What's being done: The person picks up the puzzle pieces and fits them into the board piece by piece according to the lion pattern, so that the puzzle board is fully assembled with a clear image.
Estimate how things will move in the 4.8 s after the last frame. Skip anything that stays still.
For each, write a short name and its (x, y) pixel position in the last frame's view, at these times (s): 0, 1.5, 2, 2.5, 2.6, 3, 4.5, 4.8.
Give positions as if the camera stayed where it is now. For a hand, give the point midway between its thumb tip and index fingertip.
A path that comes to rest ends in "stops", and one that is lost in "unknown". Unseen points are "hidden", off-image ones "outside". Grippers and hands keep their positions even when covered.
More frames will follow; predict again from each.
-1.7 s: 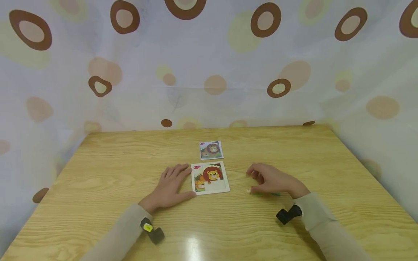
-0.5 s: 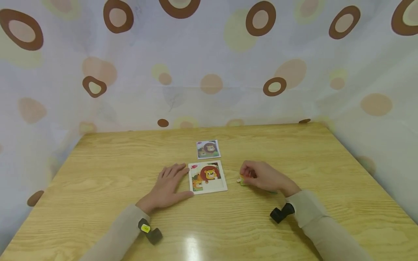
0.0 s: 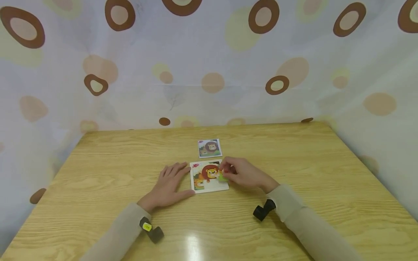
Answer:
orange and green puzzle piece: (223, 177) (206, 183) stops
right hand: (226, 172) (212, 178) (209, 179) (210, 182) (210, 182) (210, 183) (210, 179) (209, 179)

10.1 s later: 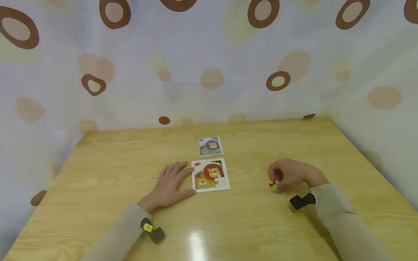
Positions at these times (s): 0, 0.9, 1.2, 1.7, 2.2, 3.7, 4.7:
green and red puzzle piece: (276, 187) (250, 180) (244, 180) (229, 180) (223, 181) stops
right hand: (278, 183) (253, 173) (247, 173) (234, 173) (227, 173) (226, 176) (223, 176)

